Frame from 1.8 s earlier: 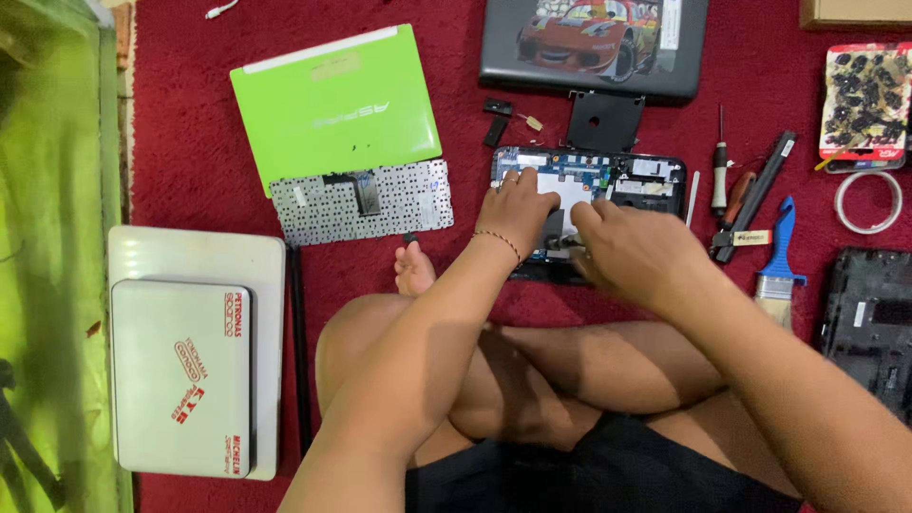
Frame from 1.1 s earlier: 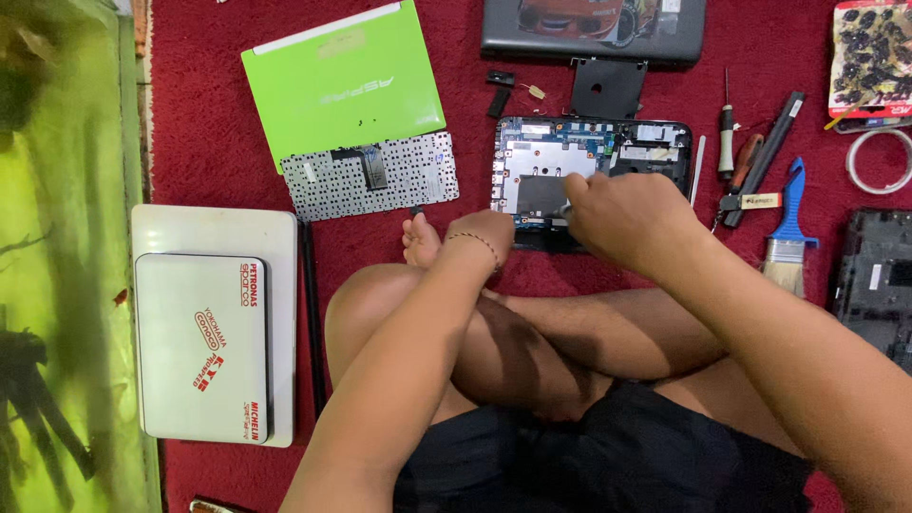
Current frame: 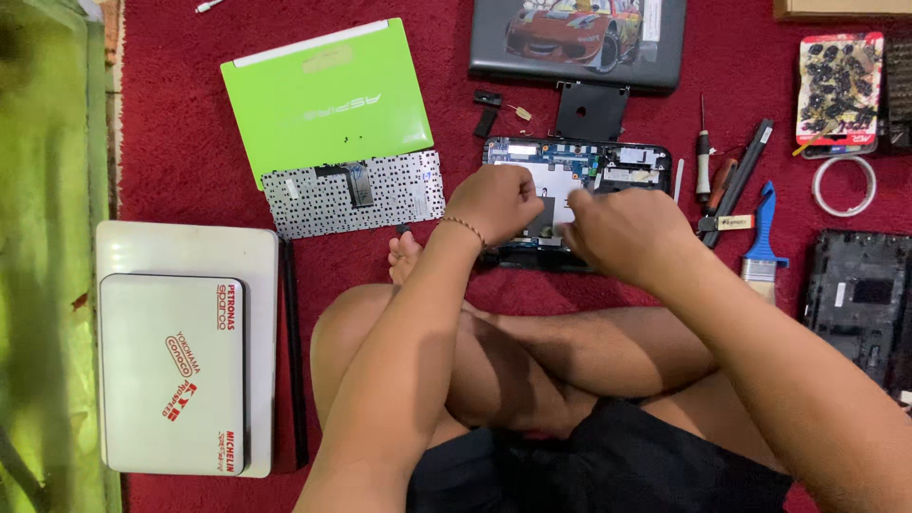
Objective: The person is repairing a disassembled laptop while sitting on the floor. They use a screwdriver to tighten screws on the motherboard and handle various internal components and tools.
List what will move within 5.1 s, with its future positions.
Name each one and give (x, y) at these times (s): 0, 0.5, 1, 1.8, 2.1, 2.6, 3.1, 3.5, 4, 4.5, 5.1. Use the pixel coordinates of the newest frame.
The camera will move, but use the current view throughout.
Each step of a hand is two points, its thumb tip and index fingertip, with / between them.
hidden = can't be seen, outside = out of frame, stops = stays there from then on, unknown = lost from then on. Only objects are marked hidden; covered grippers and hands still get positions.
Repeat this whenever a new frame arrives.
black and grey precision screwdriver with taped tip: (563, 229) (556, 230) (552, 230) (561, 228) (554, 229) (571, 230) (622, 208) (655, 191) (650, 192) (655, 191) (606, 192)
left hand: (529, 201)/(524, 209) (520, 182)/(521, 189) (521, 177)/(523, 188) (516, 205)/(511, 204) (512, 200)/(508, 203) (512, 199)/(507, 207) (514, 199)/(511, 203) (556, 158)/(565, 159) (561, 159)/(566, 163) (544, 153)/(547, 148) (514, 193)/(497, 152)
right hand: (570, 229)/(586, 214) (561, 226)/(587, 213) (563, 226)/(588, 213) (570, 235)/(574, 217) (566, 233)/(563, 215) (575, 238)/(578, 225) (618, 216)/(634, 200) (653, 192)/(675, 178) (647, 193)/(668, 183) (655, 194)/(673, 183) (604, 193)/(618, 175)

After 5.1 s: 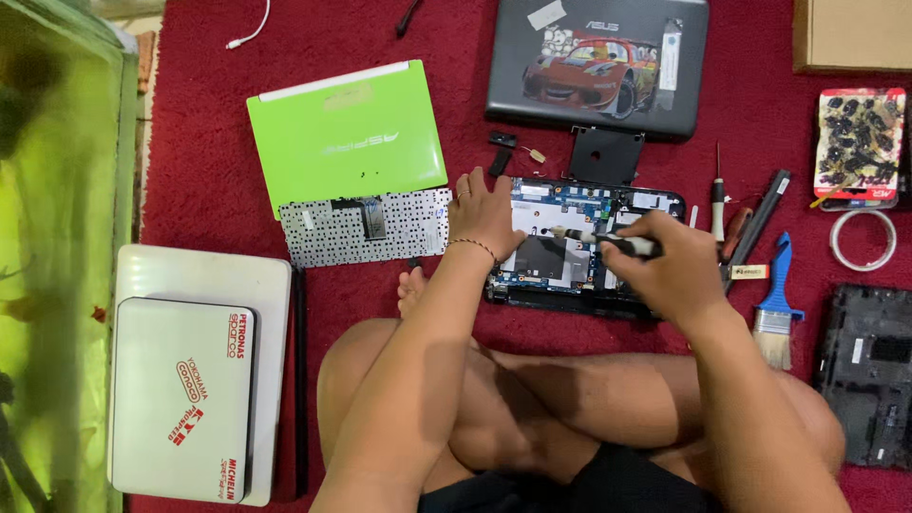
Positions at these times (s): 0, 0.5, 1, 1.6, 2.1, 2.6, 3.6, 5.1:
black and grey precision screwdriver with taped tip: (614, 241) (586, 232) (582, 230) (545, 227) (542, 229) (541, 232) hidden (650, 253)
left hand: (522, 234)/(508, 192) (521, 240)/(512, 191) (520, 238)/(516, 199) (499, 233)/(505, 210) (501, 293)/(504, 295) (502, 299)/(505, 288) (527, 308)/(526, 306) (573, 210)/(569, 222)
right hand: (612, 242)/(627, 226) (582, 239)/(590, 225) (571, 236)/(582, 222) (556, 221)/(583, 214) (551, 215)/(575, 207) (546, 226)/(564, 209) (547, 224)/(543, 202) (652, 251)/(680, 255)

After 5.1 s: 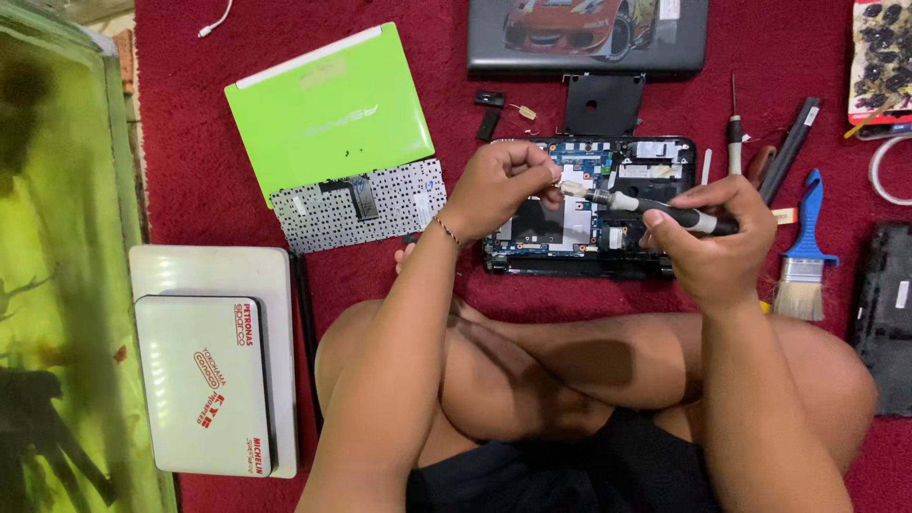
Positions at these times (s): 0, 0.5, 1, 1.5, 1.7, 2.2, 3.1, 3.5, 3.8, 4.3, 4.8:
black and grey precision screwdriver with taped tip: (650, 208) (656, 197) (660, 196) (656, 199) (652, 202) (651, 193) (671, 198) (626, 188) (605, 190) (599, 188) (563, 195)
left hand: (559, 169)/(557, 182) (560, 172)/(559, 178) (555, 162)/(557, 168) (557, 163)/(558, 170) (552, 157)/(553, 166) (553, 160)/(552, 164) (563, 163)/(561, 169) (543, 214)/(549, 178) (541, 219)/(550, 184) (538, 219)/(551, 185) (532, 212)/(551, 188)
right hand: (652, 205)/(683, 207) (661, 195)/(689, 199) (665, 192)/(693, 192) (659, 199)/(692, 199) (656, 206)/(694, 205) (651, 204)/(683, 217) (679, 203)/(708, 196) (625, 191)/(647, 177) (602, 196)/(612, 180) (599, 191)/(609, 178) (573, 189)/(594, 170)

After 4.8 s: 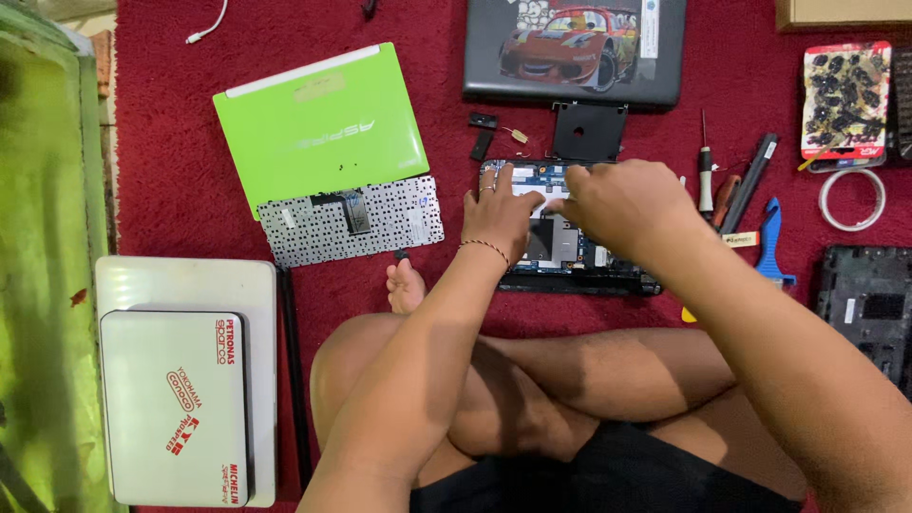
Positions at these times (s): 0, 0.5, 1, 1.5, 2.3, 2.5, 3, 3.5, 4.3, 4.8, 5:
black and grey precision screwdriver with taped tip: (557, 211) (563, 209) (556, 206) (558, 203) (553, 201) (557, 204) (561, 199) (556, 198) (641, 209) (651, 196) (646, 197)
left hand: (522, 227)/(539, 204) (523, 232)/(537, 197) (521, 229)/(534, 188) (521, 217)/(530, 179) (450, 183)/(437, 148) (497, 226)/(486, 215) (537, 284)/(532, 293) (544, 279)/(536, 280) (529, 197)/(531, 195) (554, 182)/(561, 184) (553, 183)/(560, 185)
right hand: (567, 205)/(586, 188) (577, 202)/(601, 192) (570, 197)/(593, 190) (558, 207)/(580, 178) (569, 193)/(587, 178) (559, 203)/(578, 174) (558, 201)/(582, 172) (549, 203)/(575, 172) (633, 211)/(653, 197) (652, 198)/(674, 187) (649, 200)/(670, 189)

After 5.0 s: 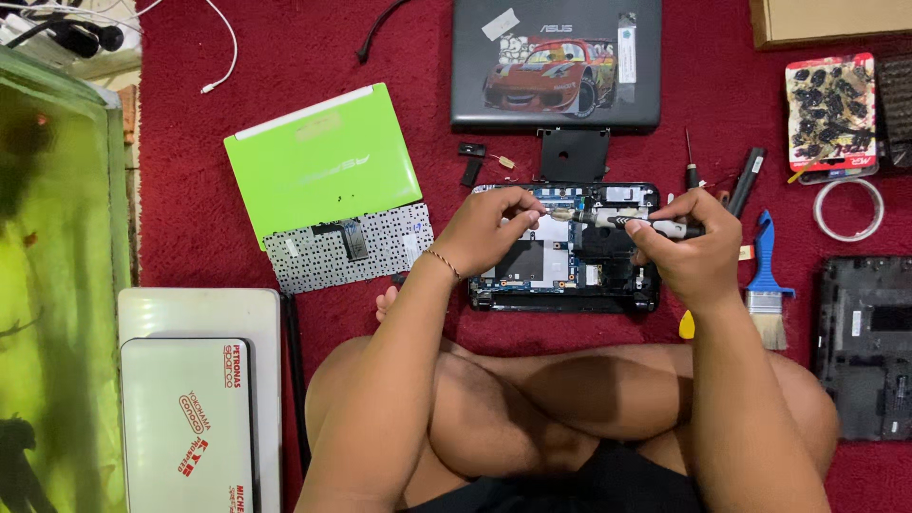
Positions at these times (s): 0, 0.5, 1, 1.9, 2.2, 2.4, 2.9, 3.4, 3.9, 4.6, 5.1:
black and grey precision screwdriver with taped tip: (627, 222) (624, 229) (604, 212) (511, 208) (505, 206) (499, 206) (475, 212) hidden hidden (475, 222) (473, 221)
left hand: (534, 212)/(542, 214) (532, 218)/(539, 221) (549, 293)/(555, 258) (549, 303)/(538, 238) (545, 293)/(537, 237) (548, 295)/(537, 239) (537, 277)/(532, 273) (531, 314)/(528, 324) (515, 300)/(523, 299) (465, 245)/(457, 259) (441, 244)/(451, 250)
right hand: (630, 225)/(649, 214) (628, 227)/(649, 215) (604, 217)/(623, 203) (507, 214)/(522, 200) (500, 213)/(512, 197) (491, 215)/(504, 197) (481, 199)/(506, 189) (490, 208)/(494, 184) (468, 205)/(488, 184) (497, 200)/(489, 180) (486, 205)/(492, 182)

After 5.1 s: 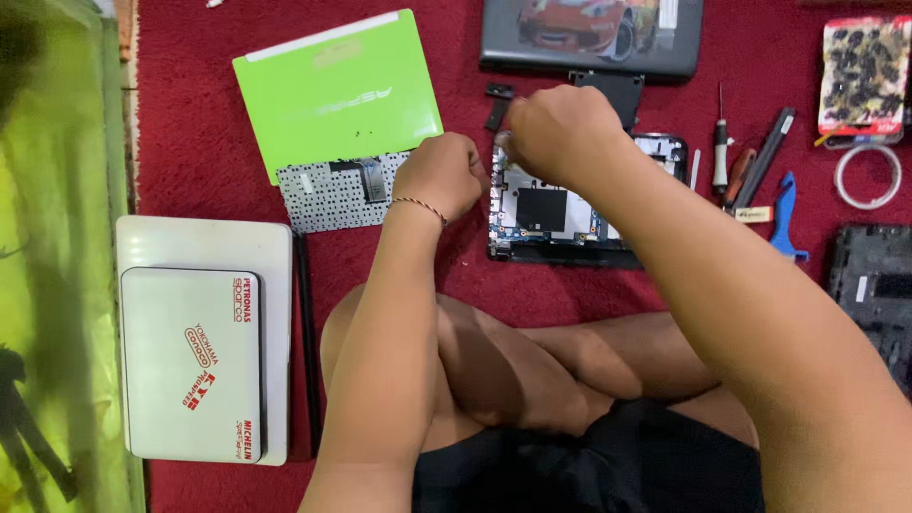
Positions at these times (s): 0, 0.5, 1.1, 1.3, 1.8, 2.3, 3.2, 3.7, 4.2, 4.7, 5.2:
black and grey precision screwdriver with taped tip: (503, 157) (508, 155) (695, 149) (709, 150) (709, 151) (707, 160) (648, 149) (644, 147) (638, 148) (616, 153) (608, 161)
left hand: (469, 179)/(479, 187) (479, 160)/(494, 174) (562, 131)/(563, 140) (582, 143)/(586, 142) (583, 142)/(583, 137) (593, 165)/(590, 160) (575, 256)/(581, 202) (575, 257)/(580, 203) (575, 258)/(581, 203) (553, 235)/(551, 223) (543, 287)/(545, 279)
right hand: (519, 139)/(525, 116) (523, 147)/(528, 119) (698, 145)/(727, 146) (713, 144)/(745, 147) (712, 146)/(744, 150) (711, 159)/(743, 153) (634, 157)/(652, 143) (634, 157)/(651, 142) (628, 155)/(645, 139) (612, 159)/(640, 142) (611, 143)/(637, 124)

